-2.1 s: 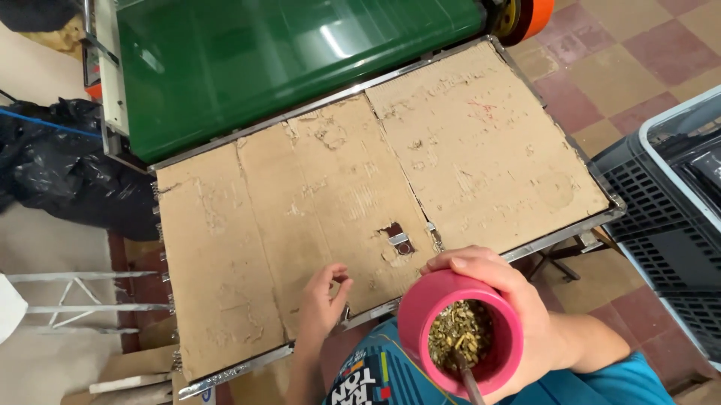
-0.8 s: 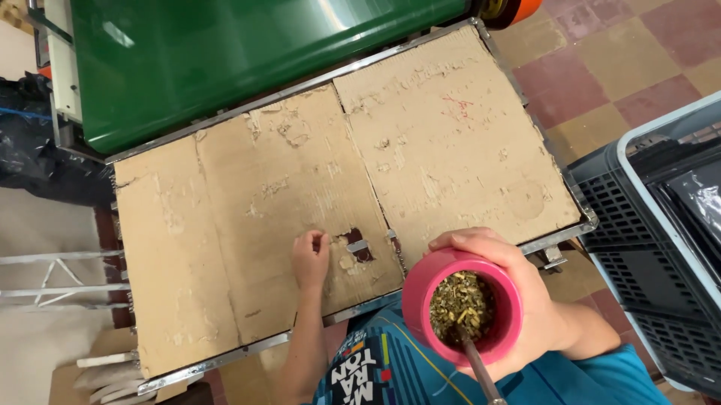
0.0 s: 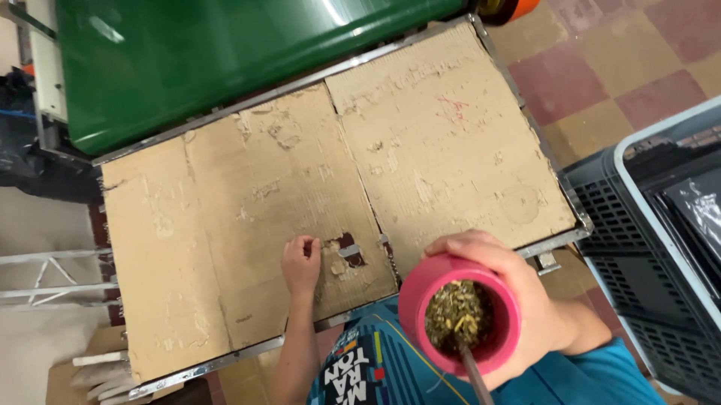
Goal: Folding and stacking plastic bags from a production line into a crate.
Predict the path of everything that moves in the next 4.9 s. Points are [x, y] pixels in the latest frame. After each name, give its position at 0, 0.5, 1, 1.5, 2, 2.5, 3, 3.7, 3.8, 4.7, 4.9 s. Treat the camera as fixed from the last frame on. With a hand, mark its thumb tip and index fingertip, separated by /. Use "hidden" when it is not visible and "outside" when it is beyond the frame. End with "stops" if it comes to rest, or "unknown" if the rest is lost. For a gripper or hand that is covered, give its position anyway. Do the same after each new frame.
pink mate cup with metal straw: [458, 314] [520, 177] [517, 188] [513, 182] stops
black plastic bag: hidden hidden hidden outside [336, 4] [316, 144] [331, 225] [352, 178] [352, 171] [357, 175] [354, 169]
left hand: [316, 241]/[314, 245] [318, 223]/[318, 224] [341, 129]/[341, 131] [331, 70]/[339, 76] [325, 81]/[327, 88] [298, 234]/[272, 231] [235, 200]/[208, 187] [296, 269]/[287, 275] [305, 264]/[292, 259] [354, 193]/[353, 181] [327, 168]/[342, 169]
right hand: [470, 384]/[454, 251] [495, 195]/[544, 157] [496, 204]/[541, 168] [457, 262]/[462, 252] [440, 242]/[439, 235] [415, 204]/[454, 174] [441, 251]/[442, 249] [446, 244]/[460, 225] [436, 249]/[445, 226] [406, 106]/[430, 98] [409, 101]/[419, 93]

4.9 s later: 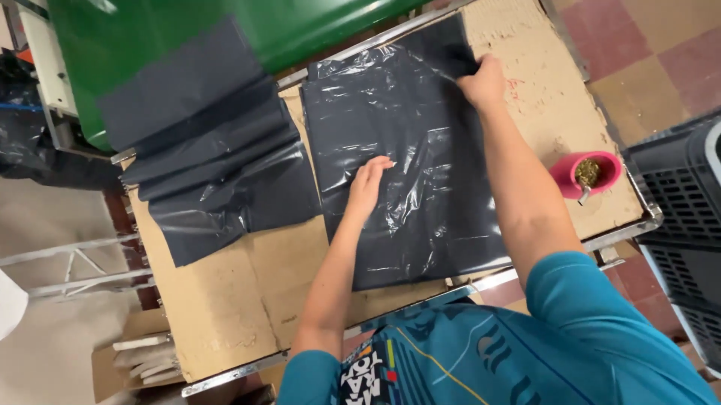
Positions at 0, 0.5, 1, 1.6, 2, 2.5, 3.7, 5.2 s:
black plastic bag: [406, 163] [406, 165] [408, 219] [409, 230] [415, 230] [440, 240] [480, 224] [480, 224]
black plastic bag: [208, 141] [208, 141] [208, 141] [208, 141] [208, 141] [208, 141] [224, 171] [258, 249]
left hand: [378, 165]/[392, 163] [371, 160]/[385, 158] [303, 177]/[329, 169] [331, 262]/[336, 240] [345, 299]/[344, 293] [422, 332]/[411, 329] [214, 230]/[193, 235] [173, 390]/[156, 366]
right hand: [463, 82]/[474, 72] [461, 87]/[474, 71] [497, 210]/[499, 204] [499, 246]/[484, 220] [509, 259]/[498, 254] [432, 304]/[419, 277] [347, 224]/[354, 202] [357, 287]/[361, 251]

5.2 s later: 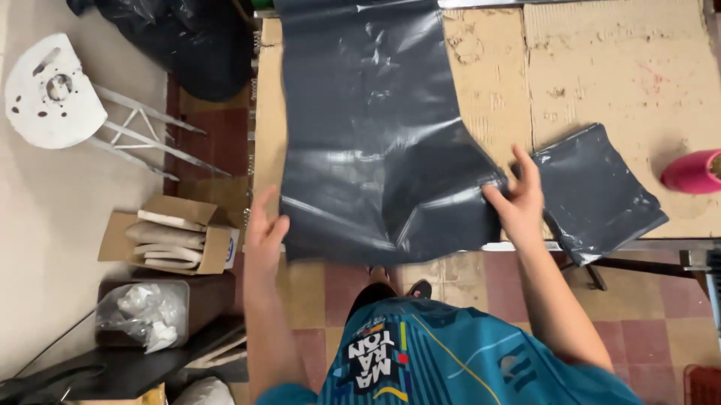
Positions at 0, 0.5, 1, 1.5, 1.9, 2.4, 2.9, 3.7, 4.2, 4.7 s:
black plastic bag: [377, 141] [374, 152] [361, 97] [355, 82] [340, 75] [365, 122] [379, 117] [409, 147] [424, 147] [616, 170]
left hand: [284, 221]/[275, 193] [261, 165]/[267, 168] [288, 73]/[281, 76] [346, 80]/[324, 47] [359, 85]/[371, 78] [284, 103]/[296, 110] [330, 200]/[328, 195] [362, 145]/[351, 152] [383, 139]/[368, 135] [549, 144]/[523, 136]
right hand: [487, 191]/[510, 156] [504, 149]/[507, 151] [421, 59]/[436, 56] [416, 58]/[442, 50] [397, 15]/[400, 14] [449, 153]/[442, 148] [389, 185]/[378, 164] [426, 186]/[425, 199] [432, 184]/[430, 187] [596, 215]/[621, 212]

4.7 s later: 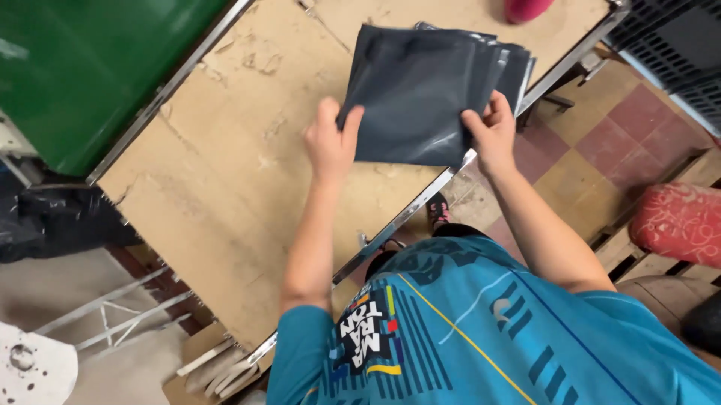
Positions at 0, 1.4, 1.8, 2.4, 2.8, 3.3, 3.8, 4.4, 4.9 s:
black plastic bag: [419, 97] [506, 64] outside outside outside outside outside outside hidden
left hand: [362, 110]/[340, 117] [437, 79]/[424, 67] [594, 91]/[604, 93] outside outside outside outside [526, 188]/[530, 197] [407, 331]/[434, 316]
right hand: [465, 111]/[480, 92] [476, 109]/[494, 56] [641, 115]/[610, 88] outside outside outside outside [610, 185]/[563, 166] [415, 370]/[411, 332]

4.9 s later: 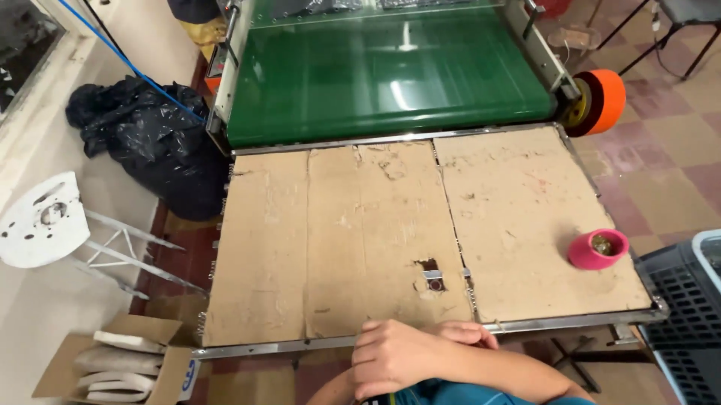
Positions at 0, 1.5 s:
left hand: [355, 389]/[384, 393] [318, 142]/[327, 150]
right hand: [355, 397]/[365, 378] [466, 142]/[461, 146]

